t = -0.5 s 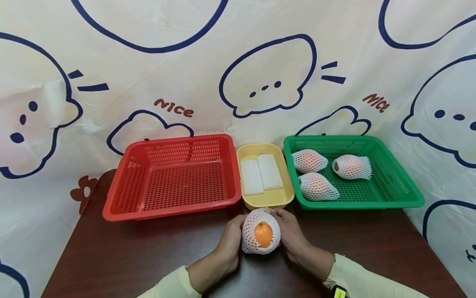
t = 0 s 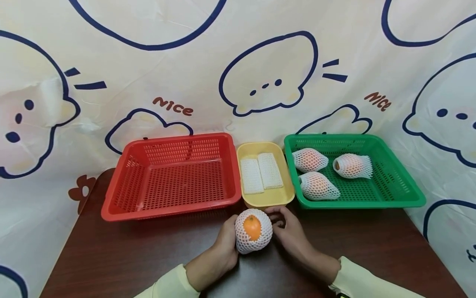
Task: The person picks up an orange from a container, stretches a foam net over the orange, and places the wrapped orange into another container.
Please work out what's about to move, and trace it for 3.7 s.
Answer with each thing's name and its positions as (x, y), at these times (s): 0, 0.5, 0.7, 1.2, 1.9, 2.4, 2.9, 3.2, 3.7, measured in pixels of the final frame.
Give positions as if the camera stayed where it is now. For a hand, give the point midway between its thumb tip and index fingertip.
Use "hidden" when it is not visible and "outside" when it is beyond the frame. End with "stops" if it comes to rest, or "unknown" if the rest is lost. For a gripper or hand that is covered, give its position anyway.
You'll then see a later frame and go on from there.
orange in white foam net: (254, 231) (257, 225) (258, 223) (262, 219) (262, 219) (268, 223) (333, 179) (354, 176) hidden
left hand: (243, 216) (244, 217) (243, 220) (247, 213) (253, 211) (258, 216) (297, 211) (315, 205) unknown
right hand: (261, 218) (253, 220) (254, 216) (260, 208) (259, 207) (265, 214) (327, 181) (348, 177) unknown

